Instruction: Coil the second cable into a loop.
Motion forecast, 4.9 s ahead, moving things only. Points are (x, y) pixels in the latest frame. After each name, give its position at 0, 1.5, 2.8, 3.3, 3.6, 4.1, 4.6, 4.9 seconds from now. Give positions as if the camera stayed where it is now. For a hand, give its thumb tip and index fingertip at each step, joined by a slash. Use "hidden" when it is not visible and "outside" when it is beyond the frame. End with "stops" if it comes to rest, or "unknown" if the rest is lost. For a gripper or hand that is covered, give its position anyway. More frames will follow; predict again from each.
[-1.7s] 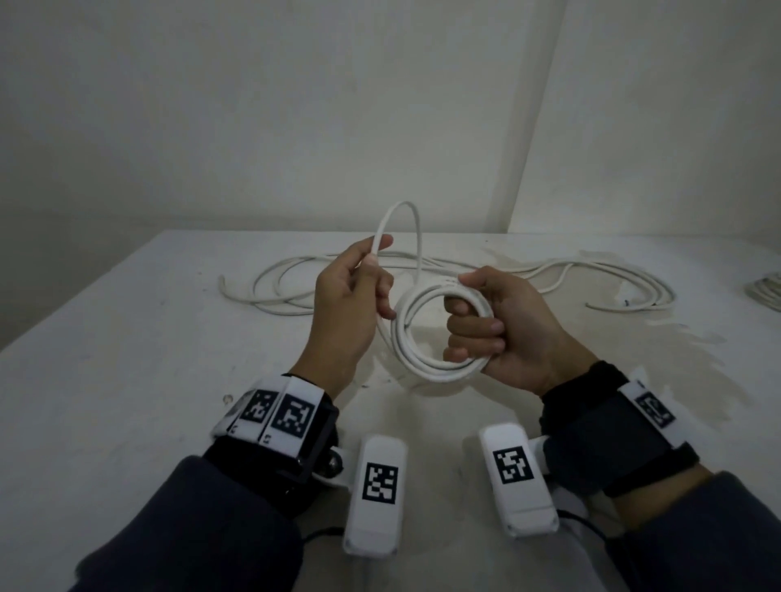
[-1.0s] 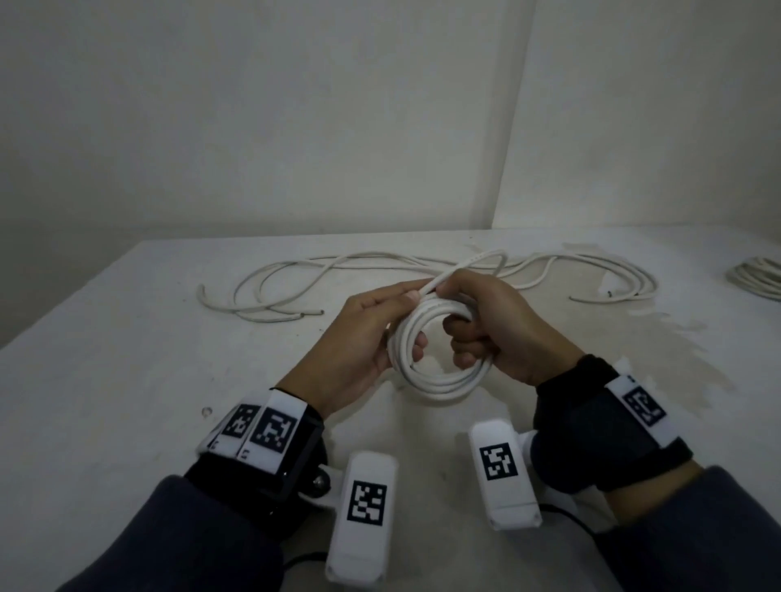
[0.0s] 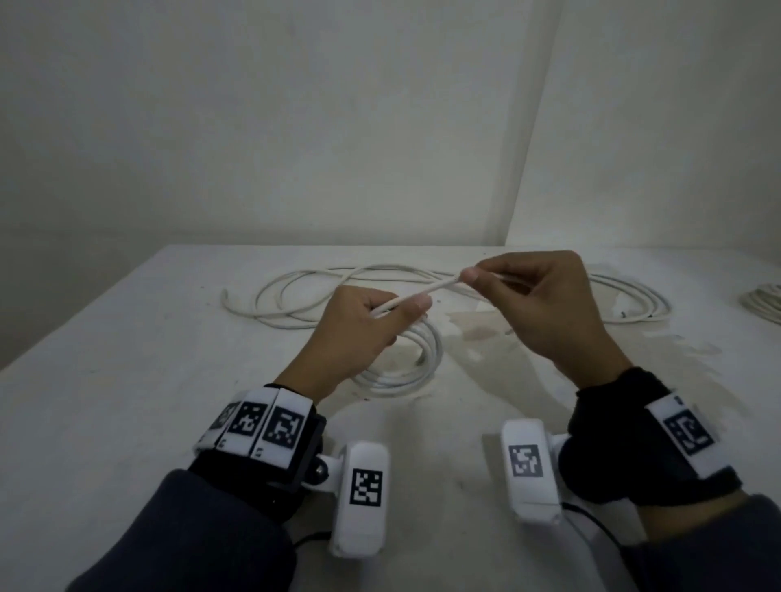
white cable: (400, 347) (446, 374) (396, 329) (393, 313) (430, 311) (439, 359) (421, 334) (426, 337)
left hand: (427, 291)/(409, 319) (460, 306)/(471, 333) (362, 275)/(362, 313) (340, 274)/(363, 310) (385, 276)/(414, 311) (418, 292)/(438, 308) (388, 284)/(404, 287) (397, 287)/(409, 292)
right hand: (462, 268)/(465, 271) (425, 305)/(418, 318) (431, 325)/(438, 324) (409, 322)/(425, 302) (451, 297)/(452, 281) (445, 330)/(455, 306) (439, 333)/(460, 319) (438, 331)/(441, 320)

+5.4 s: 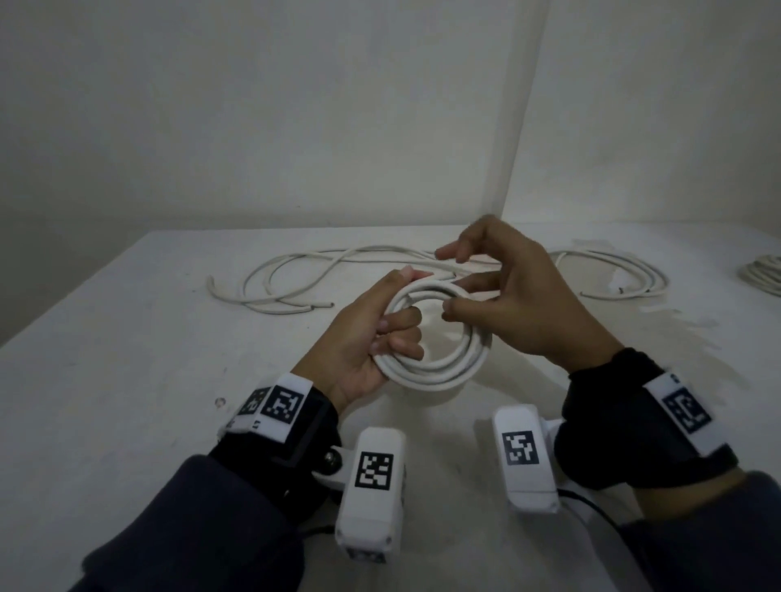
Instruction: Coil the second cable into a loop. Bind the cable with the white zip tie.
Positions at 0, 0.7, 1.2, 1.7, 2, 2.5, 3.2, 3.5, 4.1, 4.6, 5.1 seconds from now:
white cable: (433, 334) (433, 354) (442, 367) (569, 355) (621, 376) (625, 382) (626, 385) (624, 384) (625, 384) (575, 354) (398, 354)
white zip tie: hidden hidden hidden hidden hidden hidden hidden hidden hidden (760, 297) (410, 296)
left hand: (408, 266)/(423, 282) (433, 298)/(423, 308) (442, 321)/(445, 318) (558, 312)/(560, 318) (613, 333)/(616, 338) (620, 338)/(620, 343) (622, 339)/(623, 343) (621, 339)/(622, 342) (620, 339)/(621, 344) (569, 311)/(573, 312) (394, 311)/(398, 318)
right hand: (444, 307)/(451, 272) (438, 318)/(439, 304) (453, 335)/(454, 326) (700, 336)/(702, 335) outside outside outside outside outside (765, 293)/(741, 293) (420, 285)/(416, 288)

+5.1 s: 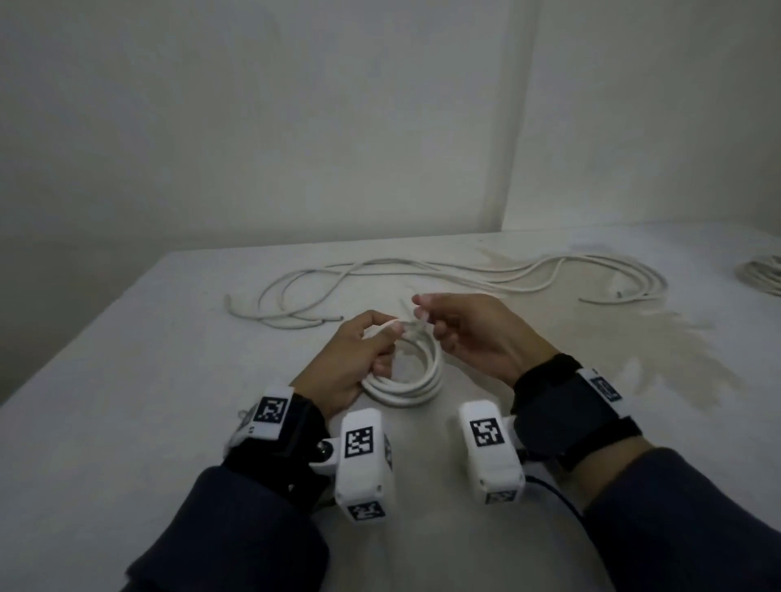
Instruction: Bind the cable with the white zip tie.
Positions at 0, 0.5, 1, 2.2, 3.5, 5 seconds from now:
white cable: (403, 364) (409, 368) (418, 375) (412, 374) (413, 365) (415, 364)
white zip tie: (411, 310) (438, 303) (432, 308) (431, 296) (438, 309) (443, 326)
left hand: (398, 324)/(401, 331) (409, 324)/(415, 325) (413, 322)/(415, 331) (413, 321)/(422, 324) (412, 308)/(418, 302) (414, 306)/(420, 298)
right hand: (420, 300)/(417, 302) (416, 342)/(419, 324) (416, 342)/(420, 326) (413, 338)/(422, 324) (436, 287)/(434, 259) (432, 310)/(427, 311)

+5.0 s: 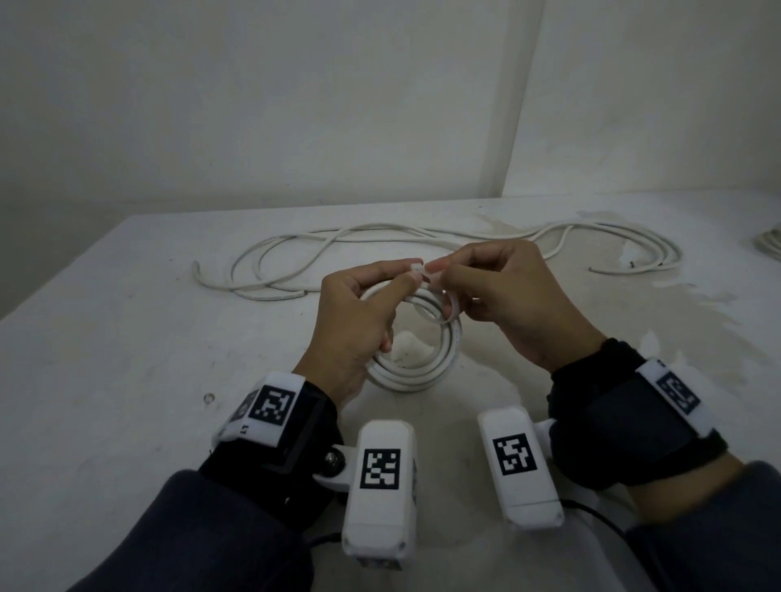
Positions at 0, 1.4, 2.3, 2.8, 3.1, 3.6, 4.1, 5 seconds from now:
white cable: (412, 341) (414, 338) (431, 357) (435, 373) (428, 354) (427, 362) (431, 374) (420, 354)
white zip tie: (447, 297) (440, 297) (439, 299) (461, 291) (447, 279) (450, 278) (448, 283) (418, 276)
left hand: (412, 273)/(420, 264) (421, 269)/(406, 280) (428, 281)/(439, 286) (440, 300)/(454, 315) (430, 279)/(437, 296) (446, 291)/(447, 305) (445, 301)/(422, 318) (425, 277)/(415, 299)
right hand: (434, 277)/(429, 278) (423, 273)/(424, 266) (438, 263)/(442, 279) (476, 243)/(473, 249) (457, 232)/(456, 247) (448, 263)/(448, 264) (447, 270)/(451, 269) (439, 308)/(445, 312)

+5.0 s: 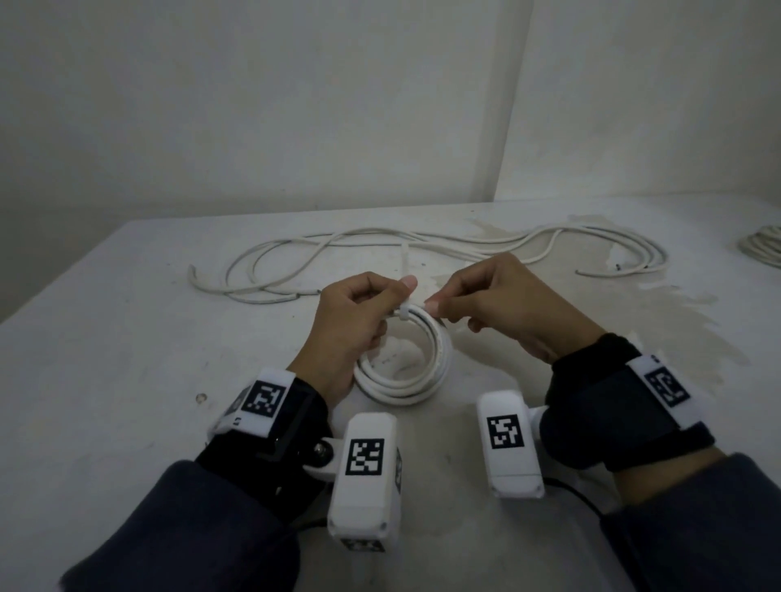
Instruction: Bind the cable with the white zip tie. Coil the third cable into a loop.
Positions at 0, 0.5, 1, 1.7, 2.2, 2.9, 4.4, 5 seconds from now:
white cable: (403, 354) (408, 357) (419, 360) (583, 297) (727, 245) stops
white zip tie: (404, 278) (426, 276) (447, 274) (628, 226) hidden hidden hidden hidden
white cable: (409, 234) (409, 234) (409, 234) (409, 234) (464, 272) (532, 224) (310, 343) (305, 221)
left hand: (411, 280)/(401, 301) (427, 276)/(418, 303) (446, 285)/(422, 307) (615, 228)/(618, 237) (649, 260)/(630, 260) (650, 243)/(651, 224) (50, 248)/(123, 283) outside
right hand: (425, 310)/(430, 313) (423, 264)/(420, 277) (441, 265)/(447, 274) (645, 214)/(637, 239) (757, 241)/(777, 244) (686, 156)/(669, 194) (498, 313)/(506, 322) (509, 277)/(503, 279)

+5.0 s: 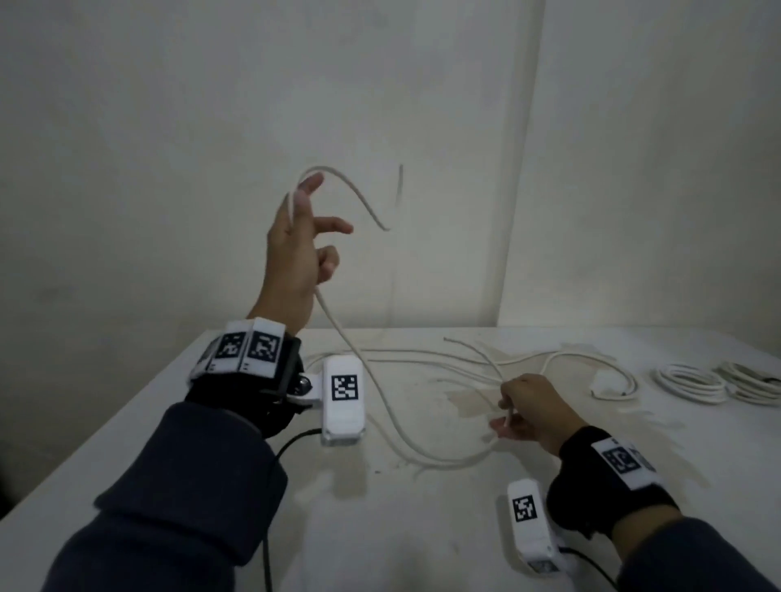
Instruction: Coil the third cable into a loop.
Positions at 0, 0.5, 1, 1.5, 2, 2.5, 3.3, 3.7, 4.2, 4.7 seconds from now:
white cable: (348, 342) (369, 408) (339, 402) (346, 374) (366, 376) (351, 394) (358, 400) (367, 403) (388, 380) (418, 374)
left hand: (298, 191)/(322, 180) (383, 347)/(379, 385) (376, 397)/(367, 391) (379, 393)/(382, 382) (424, 440)/(431, 429) (409, 411)/(417, 406) (411, 414)/(413, 413) (399, 401)/(413, 405) (392, 398)/(401, 381) (408, 396)/(424, 414)
right hand: (505, 398)/(500, 399) (503, 382)/(508, 375) (471, 377)/(461, 372) (425, 397)/(431, 395) (412, 419)/(425, 402) (406, 433)/(407, 377) (438, 396)/(439, 364) (454, 374)/(446, 386) (429, 390)/(443, 401) (413, 399)/(427, 408)

